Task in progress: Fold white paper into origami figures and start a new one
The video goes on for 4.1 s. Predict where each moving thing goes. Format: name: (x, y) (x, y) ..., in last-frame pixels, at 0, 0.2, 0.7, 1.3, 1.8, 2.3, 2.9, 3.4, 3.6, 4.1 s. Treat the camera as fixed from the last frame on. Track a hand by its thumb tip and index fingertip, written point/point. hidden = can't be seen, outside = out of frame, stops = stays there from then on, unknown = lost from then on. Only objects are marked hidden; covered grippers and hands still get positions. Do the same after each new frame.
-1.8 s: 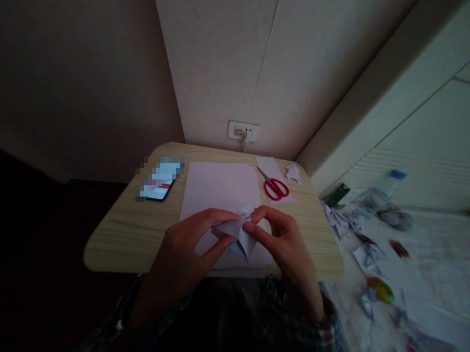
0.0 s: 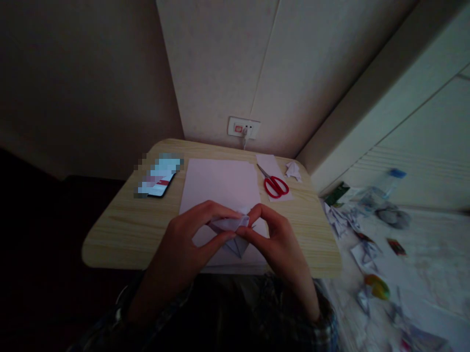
white origami frog: (233, 233) (233, 230) (231, 217) (231, 210) (225, 215) (225, 213) (228, 208) (226, 209) (227, 208) (227, 213)
left hand: (233, 231)/(239, 221) (233, 229)/(237, 221) (230, 218)/(230, 214) (227, 214)/(229, 217) (210, 214)/(207, 199) (188, 196)/(183, 190) (223, 228)/(226, 226) (223, 222)/(227, 224) (223, 218)/(227, 223) (223, 222)/(226, 226)
right hand: (235, 225)/(247, 231) (236, 226)/(247, 232) (241, 215)/(247, 223) (237, 217)/(232, 215) (232, 227)/(230, 226) (231, 227)/(229, 225) (229, 225)/(229, 225) (231, 221)/(226, 221) (233, 219)/(226, 220) (233, 223)/(230, 221)

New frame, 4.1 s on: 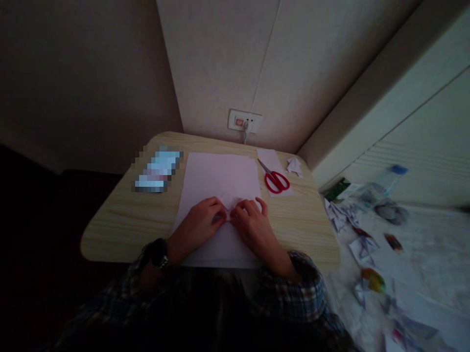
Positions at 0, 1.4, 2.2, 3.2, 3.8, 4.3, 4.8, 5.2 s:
white origami frog: (227, 208) (228, 211) (227, 223) stops
left hand: (223, 217)/(226, 221) (223, 216)/(226, 219) (227, 211)/(225, 205) (223, 207)/(225, 209) (220, 206)/(224, 207) (221, 205)/(223, 209) (224, 212)/(223, 216) (221, 209)/(224, 213)
right hand: (234, 218)/(231, 216) (234, 215)/(231, 216) (231, 209)/(229, 211) (234, 209)/(231, 207) (233, 209)/(232, 208) (232, 205)/(232, 209) (231, 211)/(232, 216) (235, 207)/(236, 211)

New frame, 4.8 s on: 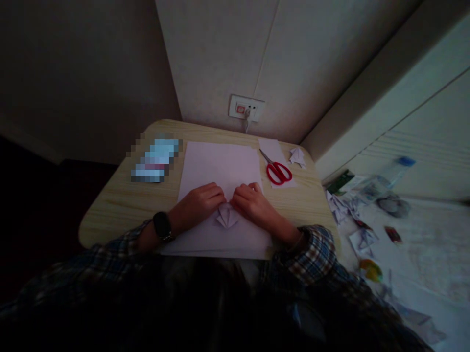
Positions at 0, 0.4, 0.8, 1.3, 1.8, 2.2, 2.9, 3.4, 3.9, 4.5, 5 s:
white origami frog: (227, 213) (227, 211) (227, 213) (227, 215) (228, 216) (225, 199) (228, 190) (230, 180) (230, 177) (230, 173) (230, 173)
left hand: (224, 202)/(224, 206) (221, 199)/(224, 203) (221, 201)/(218, 206) (216, 211)/(223, 206) (215, 210)/(222, 210) (233, 233)/(236, 221) (226, 195)/(232, 179) (203, 177)/(210, 178) (197, 179)/(205, 180) stops
right hand: (231, 202)/(232, 206) (236, 198)/(237, 202) (236, 204)/(237, 207) (238, 215)/(232, 207) (238, 216)/(234, 215) (241, 197)/(232, 193) (248, 208)/(239, 202) (241, 213)/(236, 196) (241, 211)/(236, 194) (243, 212)/(237, 201) (243, 212)/(237, 198)

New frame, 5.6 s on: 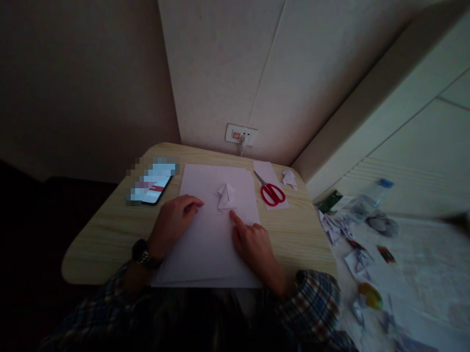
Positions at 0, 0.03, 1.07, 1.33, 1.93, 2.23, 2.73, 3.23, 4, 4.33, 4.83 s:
white origami frog: (226, 197) (226, 196) (224, 196) (226, 196) (224, 190) (224, 191) (224, 191) (224, 191) (223, 188) (223, 187) (220, 185)
right hand: (236, 229)/(231, 211) (236, 229)/(231, 211) (234, 226)/(228, 210) (234, 227)/(228, 209) (234, 222)/(231, 213) (233, 222)/(231, 205) (233, 220)/(231, 202) (234, 219)/(231, 203) (233, 218)/(231, 201) (233, 217)/(230, 200) (231, 214)/(228, 197)

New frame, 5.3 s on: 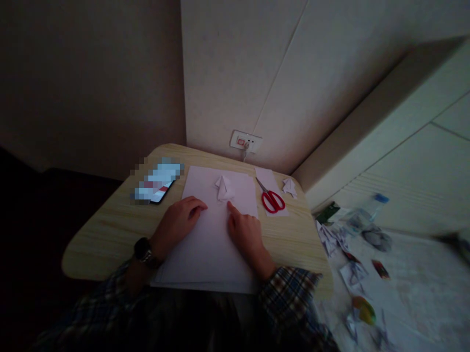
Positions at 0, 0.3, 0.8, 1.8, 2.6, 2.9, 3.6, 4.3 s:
right hand: (232, 218)/(229, 203) (232, 216)/(230, 199) (232, 214)/(228, 200) (232, 213)/(228, 200) (231, 211)/(228, 198) (231, 211)/(229, 196) (229, 210)/(225, 197) (227, 198)/(224, 194)

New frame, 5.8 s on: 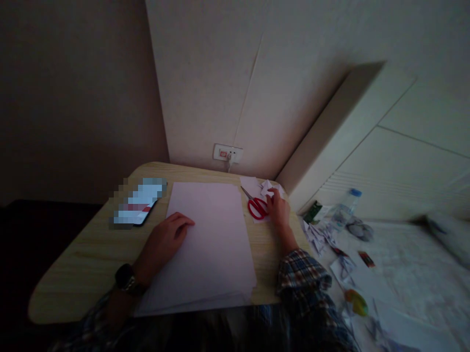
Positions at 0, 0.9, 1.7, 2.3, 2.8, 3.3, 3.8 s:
red-handled scissors: (255, 204) (255, 204) (255, 204) (253, 204) (234, 214) (231, 217) (231, 217)
left hand: (188, 225)/(195, 226) (193, 224)/(198, 206) (214, 184)/(215, 173) (190, 193)/(192, 191) (199, 198)/(202, 197) stops
right hand: (267, 196)/(267, 192) (211, 212)/(215, 195) (232, 201)/(235, 188) (252, 201)/(249, 192) (236, 201)/(235, 190) (256, 205)/(263, 197) (256, 207)/(262, 198)

